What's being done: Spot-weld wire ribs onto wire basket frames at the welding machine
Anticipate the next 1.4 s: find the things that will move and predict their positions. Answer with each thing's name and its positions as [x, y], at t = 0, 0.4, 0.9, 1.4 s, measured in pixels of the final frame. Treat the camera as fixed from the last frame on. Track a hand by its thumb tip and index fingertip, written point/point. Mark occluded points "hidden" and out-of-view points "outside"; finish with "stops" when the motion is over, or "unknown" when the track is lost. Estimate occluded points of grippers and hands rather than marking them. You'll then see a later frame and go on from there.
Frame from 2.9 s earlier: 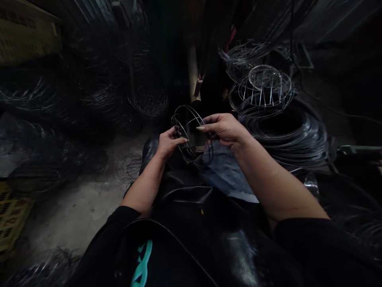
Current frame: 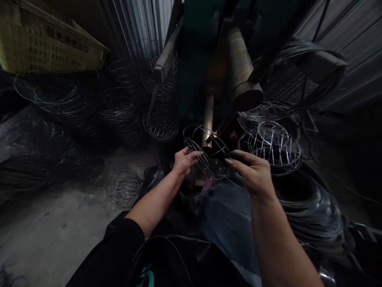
left hand: [202, 153]/[198, 150] [202, 150]/[199, 151] [204, 149]/[200, 153] [205, 160]/[197, 157]
right hand: [227, 161]/[230, 154] [222, 146]/[223, 142] [223, 147]/[223, 144] [221, 176]/[224, 166]

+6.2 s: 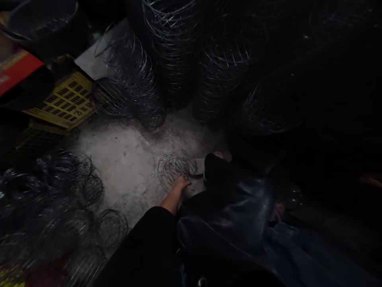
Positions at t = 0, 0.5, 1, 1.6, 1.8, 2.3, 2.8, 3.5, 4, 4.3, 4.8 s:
round wire basket frame: [177, 170] [175, 169] [308, 202] [327, 259] [320, 251] [338, 263] outside outside outside outside outside
left hand: [193, 182]/[190, 176] [190, 164]/[188, 164] outside/[332, 272] outside outside outside outside outside outside outside outside

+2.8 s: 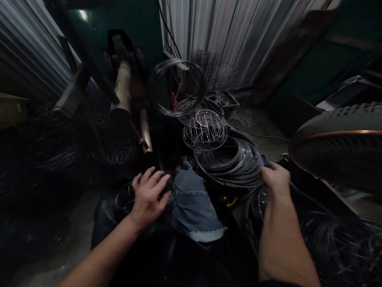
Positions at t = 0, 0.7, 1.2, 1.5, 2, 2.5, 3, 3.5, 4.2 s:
round wire basket frame: [146, 197] [151, 199] [151, 199] [151, 199] [149, 200] [148, 183] [156, 169] [157, 161] [155, 155]
thin wire ring: [257, 209] [240, 203] [247, 214] [239, 202] [138, 198] [131, 179] [146, 160] [147, 153] [146, 147]
left hand: [168, 191]/[169, 177] [210, 223]/[218, 224] [217, 237]/[222, 239] [214, 245]/[217, 251] [131, 218]/[110, 194] [122, 195]/[119, 175] [134, 175]/[135, 167] [135, 166]/[135, 162] [135, 159]/[135, 154]
right hand: [261, 169]/[259, 164] [264, 180]/[267, 168] [253, 171]/[253, 174] [260, 171]/[253, 167] [138, 176]/[137, 174] [135, 174]/[136, 168] [157, 157]/[162, 156] [160, 150]/[165, 151] [159, 143]/[164, 144]

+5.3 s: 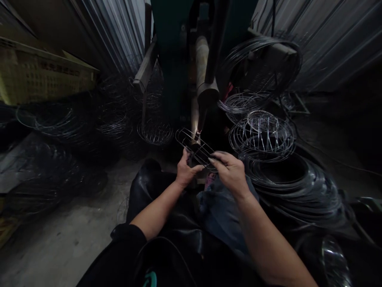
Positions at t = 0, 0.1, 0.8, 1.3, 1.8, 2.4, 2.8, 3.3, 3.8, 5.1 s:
left hand: [205, 166]/[190, 146] [204, 165]/[188, 145] [202, 155]/[188, 139] [198, 154]/[187, 142] [191, 143]/[188, 143] [190, 143]/[190, 146] [182, 137]/[188, 145] [182, 139]/[188, 146] [193, 161]/[186, 147] [199, 157]/[188, 138]
right hand: [213, 159]/[210, 158] [211, 156]/[207, 156] [208, 146]/[207, 148] [217, 160]/[220, 157] [211, 152]/[209, 152] [215, 167]/[214, 166] [208, 146]/[205, 148] [207, 143]/[204, 145] [218, 166]/[219, 163] [218, 166]/[218, 160]

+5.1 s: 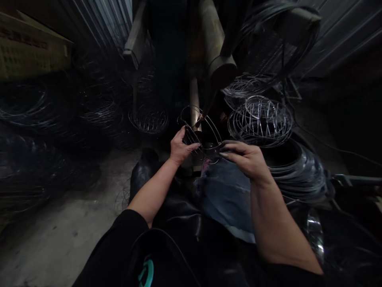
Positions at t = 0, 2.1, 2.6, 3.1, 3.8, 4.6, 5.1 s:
thin wire ring: [205, 132] [204, 135] [204, 134] [198, 130] [202, 132] [198, 132] [197, 132]
left hand: [199, 145]/[187, 125] [199, 140]/[193, 133] [197, 141]/[192, 134] [190, 134]/[187, 135] [192, 133]/[191, 138] [180, 132]/[191, 142] [181, 131]/[192, 142]
right hand: [222, 154]/[221, 147] [219, 162]/[218, 161] [219, 162]/[217, 160] [212, 147]/[210, 146] [212, 137]/[211, 138] [216, 141]/[215, 137] [209, 140]/[211, 134]

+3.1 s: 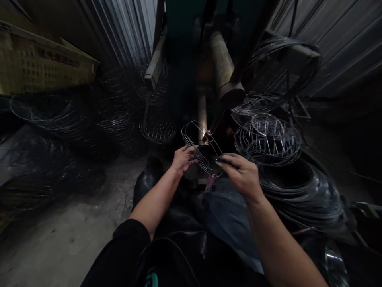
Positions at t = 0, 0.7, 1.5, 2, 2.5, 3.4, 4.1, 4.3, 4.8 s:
left hand: [197, 146]/[195, 148] [199, 146]/[198, 151] [188, 144]/[198, 154] [189, 143]/[199, 155] [192, 145]/[201, 155] [189, 145]/[197, 151] unknown
right hand: [220, 162]/[218, 160] [220, 152]/[219, 152] [224, 156]/[222, 152] [217, 155]/[219, 149] [216, 162]/[213, 158] [221, 158]/[220, 153] [224, 154]/[225, 147] [226, 156]/[228, 148] [219, 160]/[220, 154]

